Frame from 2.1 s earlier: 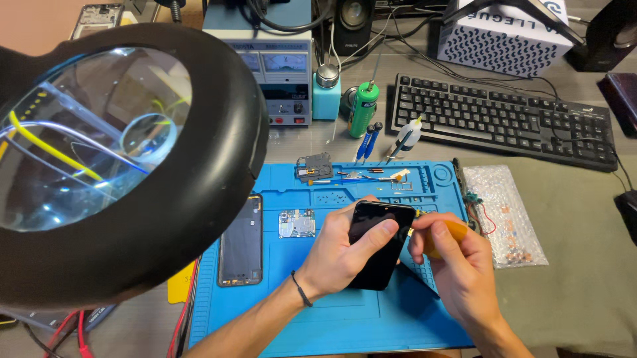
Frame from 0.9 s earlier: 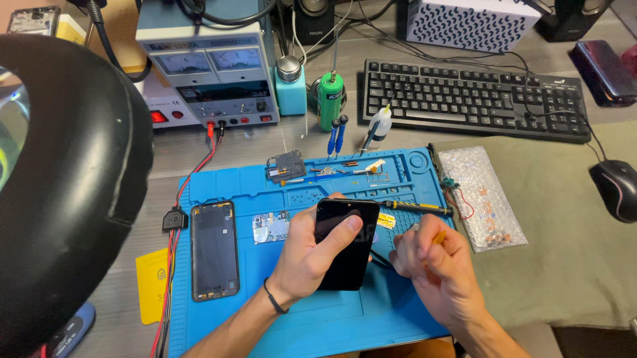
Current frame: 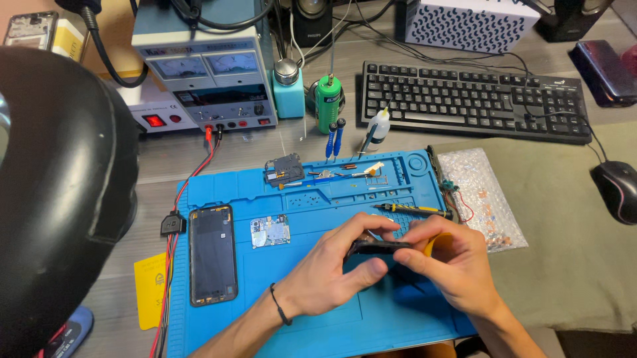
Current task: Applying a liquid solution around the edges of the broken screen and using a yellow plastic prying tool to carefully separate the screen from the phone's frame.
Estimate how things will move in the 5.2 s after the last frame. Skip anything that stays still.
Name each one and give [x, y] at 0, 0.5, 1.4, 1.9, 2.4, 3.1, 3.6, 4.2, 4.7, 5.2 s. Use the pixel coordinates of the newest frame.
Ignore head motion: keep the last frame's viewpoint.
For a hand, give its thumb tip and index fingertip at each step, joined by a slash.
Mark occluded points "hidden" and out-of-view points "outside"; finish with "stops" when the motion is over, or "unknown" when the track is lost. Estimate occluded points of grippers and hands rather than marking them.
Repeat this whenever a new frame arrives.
black phone with cracked screen: [379, 247] [360, 277] [374, 267] [388, 238] [377, 245] [380, 253] [379, 265] [383, 263] [370, 256] [367, 254]
yellow plastic prying card: [434, 244] [425, 255] [454, 237] [482, 232] [450, 240] [456, 229] [386, 243] stops
clear squeeze bottle with needle tip: [378, 127] [378, 127] [378, 127] [378, 127] [378, 127] [378, 127] [378, 127] [428, 119] [474, 230] [466, 224]
left hand: [385, 264]/[395, 227] [362, 233]/[394, 255] [313, 203]/[401, 212] [310, 197]/[374, 202] [391, 272]/[400, 251] [383, 271]/[396, 244] [394, 278]/[386, 273] [395, 271]/[399, 260] [383, 257]/[381, 246] [373, 261]/[383, 238]
right hand: [400, 255]/[404, 245] [390, 266]/[384, 255] [417, 244]/[418, 235] [445, 225]/[449, 226] [414, 237]/[416, 230] [456, 216]/[452, 214] [400, 195]/[400, 184] [423, 128]/[428, 120] [481, 234]/[464, 215] [464, 229]/[467, 206]

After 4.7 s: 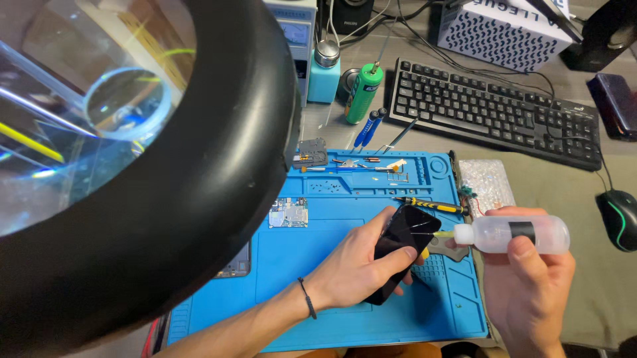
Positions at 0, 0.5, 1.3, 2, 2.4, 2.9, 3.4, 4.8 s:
clear squeeze bottle with needle tip: [516, 235] [507, 228] [506, 229] [504, 229] [505, 229] [503, 232] [501, 234] [480, 243]
left hand: [415, 251]/[411, 240] [405, 254]/[415, 233] [410, 253]/[413, 240] [410, 232]/[416, 239] stops
right hand: [519, 240]/[496, 220] [501, 233]/[500, 212] [496, 232]/[506, 212] [494, 231]/[504, 213] [494, 230]/[504, 212] [493, 235]/[505, 216] [493, 238]/[503, 217] [472, 247]/[476, 229]

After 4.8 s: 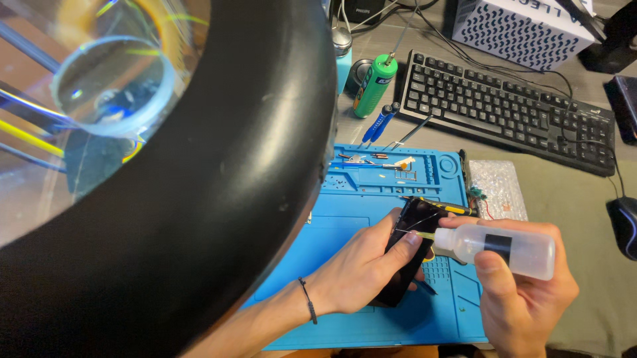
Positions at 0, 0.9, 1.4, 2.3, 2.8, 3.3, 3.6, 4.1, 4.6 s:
black phone with cracked screen: [408, 251] [404, 248] [388, 229] [384, 224] [383, 224] [383, 224] [383, 224] [384, 224] [395, 230]
clear squeeze bottle with needle tip: [498, 249] [510, 246] [477, 253] [439, 252] [438, 257] [437, 263] [434, 271] [480, 250] [464, 130]
left hand: [419, 233]/[423, 234] [415, 225]/[427, 228] [387, 203]/[422, 219] [385, 200]/[417, 208] [384, 200]/[415, 207] [386, 198]/[415, 207] [385, 198]/[415, 208] [389, 198]/[418, 215] [404, 209]/[425, 219]
right hand: [487, 252]/[491, 232] [503, 254]/[499, 227] [475, 265]/[462, 231] [427, 259]/[431, 235] [427, 264]/[427, 241] [425, 268]/[423, 246] [418, 274]/[421, 259] [479, 262]/[458, 232] [441, 140]/[477, 120]

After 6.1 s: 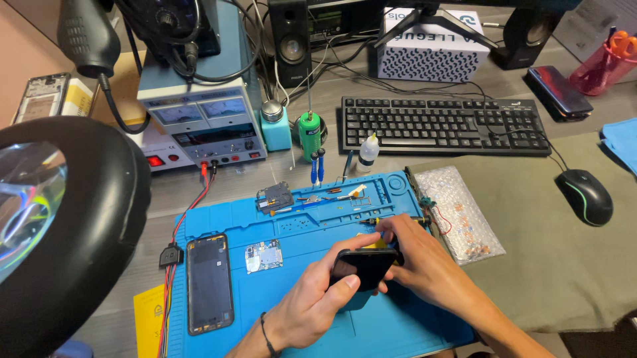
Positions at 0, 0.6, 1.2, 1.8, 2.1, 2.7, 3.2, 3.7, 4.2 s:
black phone with cracked screen: [361, 272] [357, 275] [344, 267] [357, 277] [364, 272] [370, 277] [370, 275] [367, 266] [371, 275]
yellow plastic prying card: [383, 246] [392, 257] [385, 250] [424, 237] [424, 264] [396, 283] [396, 281] [392, 263] [399, 268]
left hand: [357, 275]/[378, 236] [351, 278]/[372, 236] [342, 261]/[359, 225] [353, 269]/[372, 236] [358, 274]/[377, 235] [365, 294]/[384, 243] [364, 293]/[385, 242] [364, 281]/[383, 234] [362, 291]/[390, 242]
right hand: [383, 273]/[380, 237] [375, 275]/[371, 243] [382, 275]/[378, 242] [403, 235]/[399, 235] [413, 266]/[415, 260] [410, 291]/[396, 271] [405, 293]/[393, 269] [389, 256]/[384, 252] [395, 265]/[388, 263]

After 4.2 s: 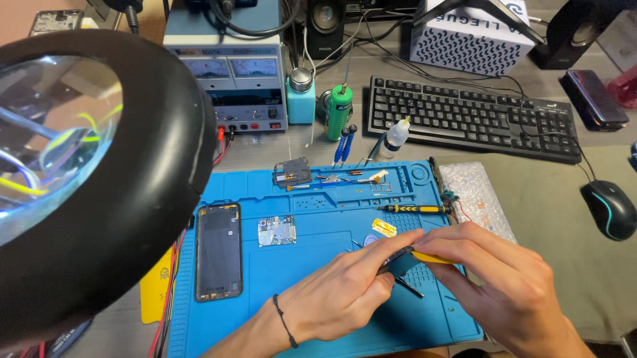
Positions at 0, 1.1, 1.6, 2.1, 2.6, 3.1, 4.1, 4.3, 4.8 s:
black phone with cracked screen: [397, 263] [403, 272] [397, 263] [383, 212] [340, 202] [336, 199] [344, 201] [347, 202] [356, 208]
yellow plastic prying card: [434, 259] [435, 273] [447, 259] [458, 247] [407, 252] [394, 257] [408, 247] [409, 245] [414, 241]
left hand: [387, 278]/[420, 230] [386, 295]/[419, 245] [390, 275]/[405, 240] [381, 238]/[370, 200] [380, 232]/[375, 221] [375, 227]/[365, 212] [378, 231]/[369, 215] [380, 232]/[372, 216] [387, 241]/[382, 224]
right hand: [427, 254]/[420, 251] [421, 281]/[410, 265] [431, 263]/[426, 259] [433, 235]/[434, 227] [390, 236]/[391, 228] [397, 238]/[382, 228] [398, 232]/[394, 239] [397, 231]/[395, 237] [399, 225]/[398, 235]

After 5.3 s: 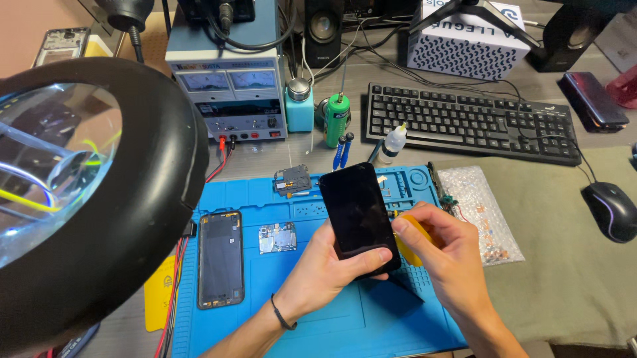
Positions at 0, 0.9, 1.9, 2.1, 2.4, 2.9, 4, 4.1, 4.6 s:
yellow plastic prying card: [412, 240] [411, 218] [409, 216] [409, 215] [409, 209] [408, 209] [407, 201] stops
left hand: [389, 255]/[383, 229] [393, 259]/[386, 226] [374, 231]/[383, 221] stops
right hand: [398, 223]/[397, 235] [396, 200]/[396, 210] [393, 206]/[394, 211] [394, 203]/[393, 211] [394, 194]/[395, 206] [395, 195]/[394, 206] [393, 185]/[394, 204] stops

